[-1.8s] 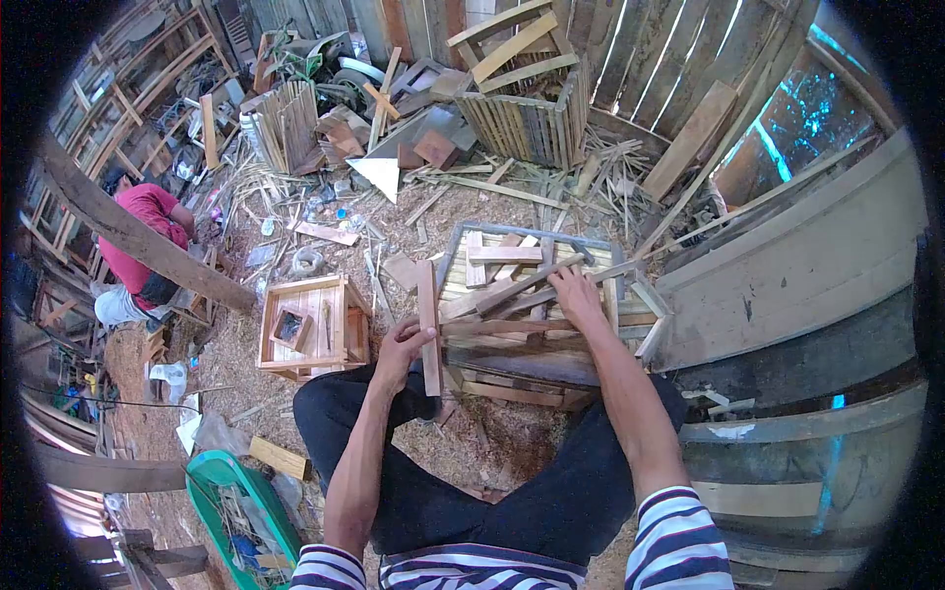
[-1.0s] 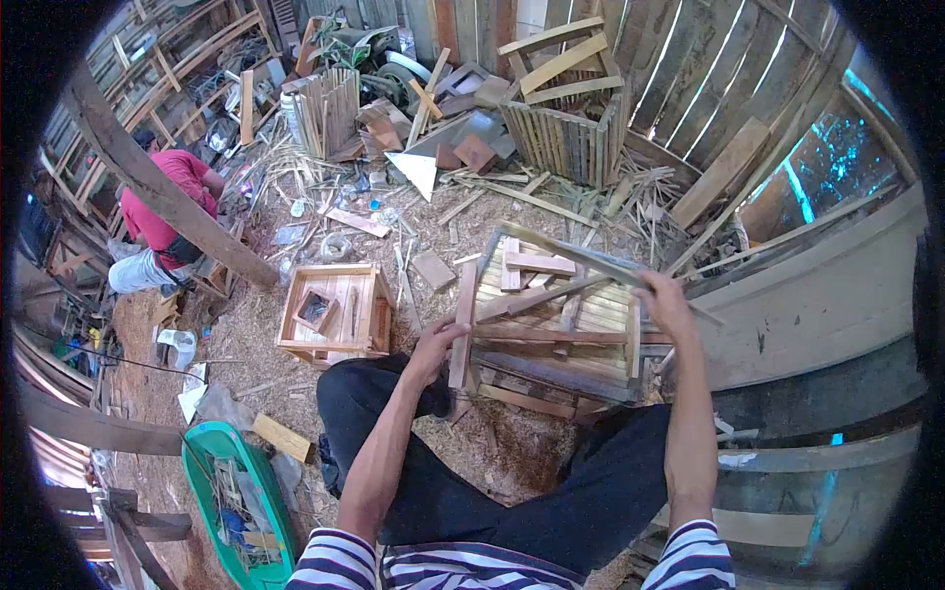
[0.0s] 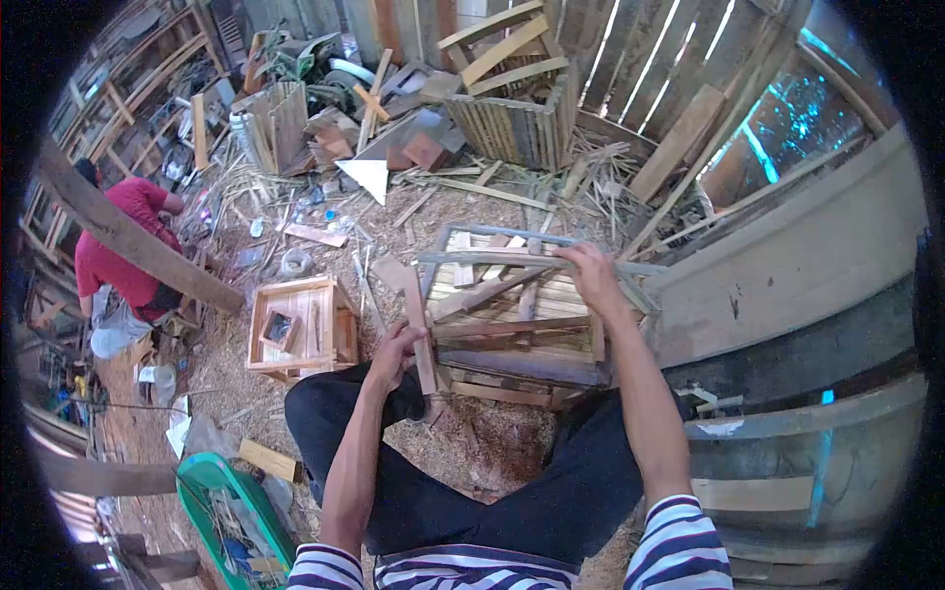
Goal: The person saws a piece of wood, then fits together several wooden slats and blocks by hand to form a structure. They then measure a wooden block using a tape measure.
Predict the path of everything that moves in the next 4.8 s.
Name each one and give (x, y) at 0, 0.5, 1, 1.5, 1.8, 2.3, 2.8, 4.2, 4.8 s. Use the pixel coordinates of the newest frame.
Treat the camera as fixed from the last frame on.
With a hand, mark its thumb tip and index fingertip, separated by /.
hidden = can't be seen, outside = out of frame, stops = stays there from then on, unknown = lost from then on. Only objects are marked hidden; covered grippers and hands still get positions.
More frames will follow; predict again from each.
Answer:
reddish rectangular wooden block: (419, 330) (419, 327) (419, 329) (418, 327) (418, 327) (420, 309) (431, 272) (421, 306) (440, 313)
long thin grey wooden slat: (537, 261) (540, 271) (512, 290) (514, 301) (544, 271) (575, 305) (496, 371) (511, 356) (511, 356)
wooden post assembly with crosspiece and V-shaped end: (534, 326) (534, 326) (534, 326) (534, 326) (534, 326) (534, 326) (534, 326) (538, 305) (558, 309)
left hand: (423, 334)/(423, 322) (424, 330)/(423, 318) (423, 327)/(426, 322) (423, 326)/(427, 322) (419, 325)/(425, 319) (420, 310)/(420, 300) (433, 269)/(435, 270) (422, 303)/(424, 302) (438, 310)/(440, 308)
right hand: (567, 271)/(556, 253) (552, 280)/(532, 267) (539, 306)/(518, 282) (551, 309)/(535, 289) (581, 288)/(569, 268) (603, 328)/(598, 307) (513, 386)/(509, 368) (632, 311)/(635, 311) (646, 314)/(651, 310)

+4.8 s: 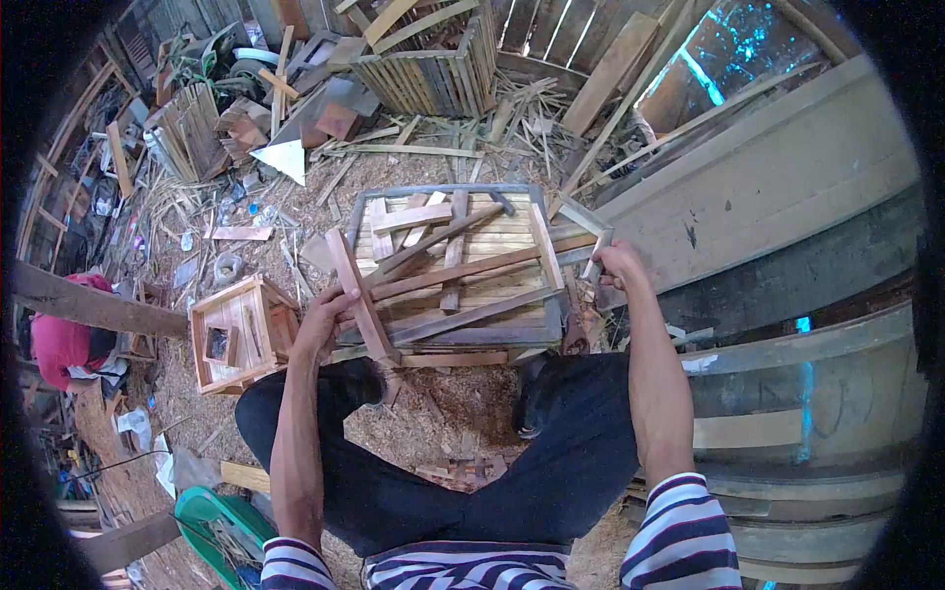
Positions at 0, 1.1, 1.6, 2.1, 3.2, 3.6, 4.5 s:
right hand: (592, 254)/(597, 249) (602, 269)/(605, 270) (599, 268)/(603, 272) (599, 266)/(601, 270) (595, 269)/(597, 268) (596, 274)/(603, 272) (551, 286)/(564, 302)

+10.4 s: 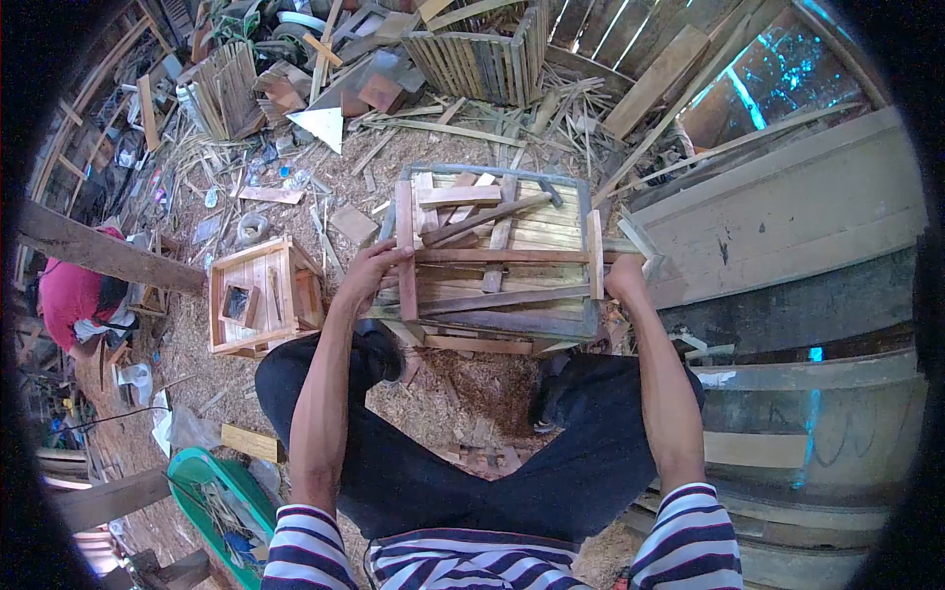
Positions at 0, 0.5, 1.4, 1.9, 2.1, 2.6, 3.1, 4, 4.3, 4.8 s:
reddish rectangular wooden block: (406, 251) (404, 249) (406, 246) (403, 250) (403, 248) (395, 228) (392, 227) (407, 248) (418, 246) (417, 252)
wooden post assembly with crosspiece and V-shaped end: (532, 257) (531, 255) (529, 255) (529, 255) (530, 255) (540, 203) (539, 206) (523, 253) (529, 254) (539, 254)
left hand: (409, 251)/(400, 246) (408, 250)/(399, 248) (408, 242)/(409, 248) (404, 247)/(408, 251) (403, 245)/(407, 246) (396, 236)/(395, 221) (392, 234)/(390, 218) (416, 247)/(397, 254) (445, 263)/(392, 248) (446, 259)/(385, 251)
right hand: (612, 278)/(614, 274) (610, 276)/(616, 275) (592, 273)/(600, 266) (591, 263)/(603, 271) (589, 266)/(597, 270) (612, 220)/(614, 214) (607, 225)/(612, 218) (579, 259)/(592, 256) (586, 263)/(598, 259) (593, 251)/(602, 249)

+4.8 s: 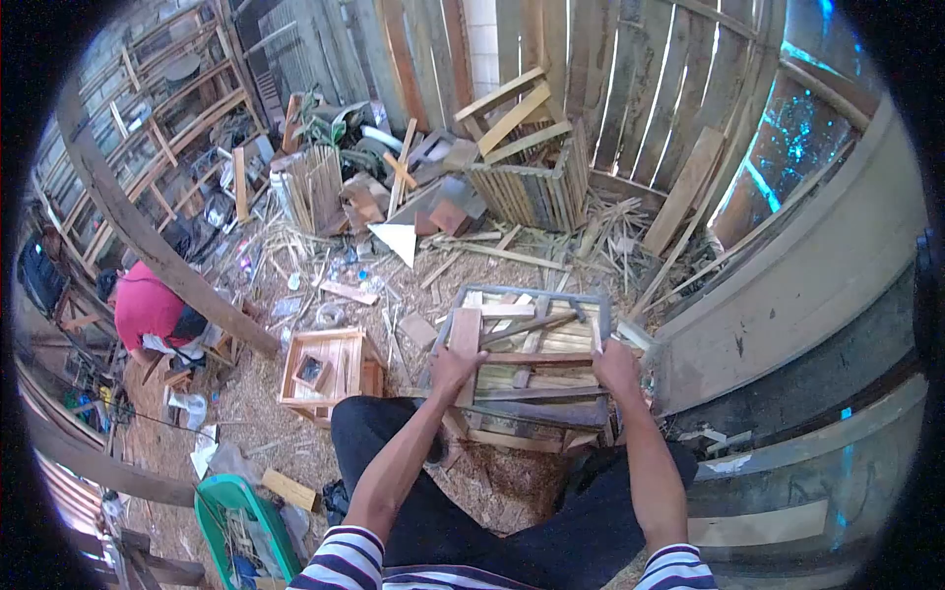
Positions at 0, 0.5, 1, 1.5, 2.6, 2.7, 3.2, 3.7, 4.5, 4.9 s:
blue and pink tape measure: hidden (486, 304) (486, 304) (486, 304) (501, 240) (515, 266) (538, 332) (508, 357) (534, 414) (530, 411)
left hand: (485, 357)/(440, 348) (509, 314)/(498, 303) (510, 275)/(506, 278) (473, 296)/(471, 301) (470, 230)/(476, 237) (477, 248)/(484, 252) (526, 323)/(527, 314) (485, 344)/(475, 340) (436, 346)/(436, 343) (468, 322)/(451, 314)
right hand: (596, 351)/(606, 350) (599, 321)/(599, 318) (584, 297)/(583, 293) (504, 298)/(503, 302) (487, 237)/(501, 234) (501, 265)/(514, 257) (529, 351)/(537, 317) (492, 361)/(500, 340) (534, 392)/(530, 394) (527, 398)/(525, 401)

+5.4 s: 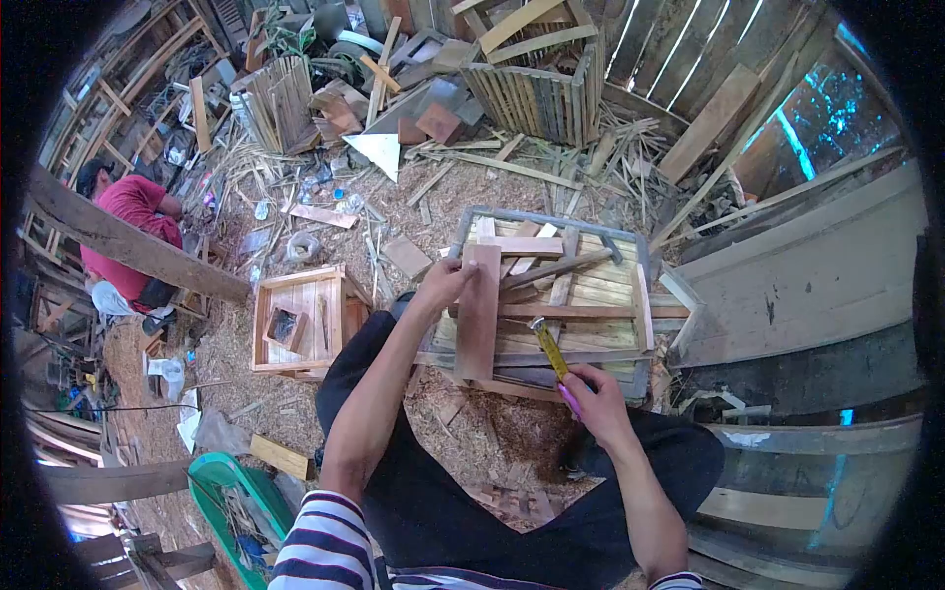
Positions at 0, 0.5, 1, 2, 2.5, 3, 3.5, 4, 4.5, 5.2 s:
reddish rectangular wooden block: (478, 313) (516, 284) (535, 305) (531, 305) (553, 322) (547, 323) (542, 333) (538, 364) stops
blue and pink tape measure: (571, 395) (580, 376) (587, 338) (641, 363) (641, 368) (636, 369) (631, 372) (621, 374) stops
left hand: (477, 268)/(468, 273) (479, 274)/(470, 232) (518, 308)/(519, 251) (458, 248)/(454, 250) (489, 267)/(483, 268) (478, 269)/(476, 264) (482, 286)/(477, 288) (487, 332)/(480, 330) stops
right hand: (566, 376)/(562, 378) (575, 355)/(582, 343) (578, 329)/(586, 325) (628, 355)/(639, 353) (675, 328)/(643, 352) (665, 334)/(638, 351) (651, 333)/(626, 345) (630, 333)/(617, 360) (628, 333)/(624, 355) (609, 364)/(615, 364)

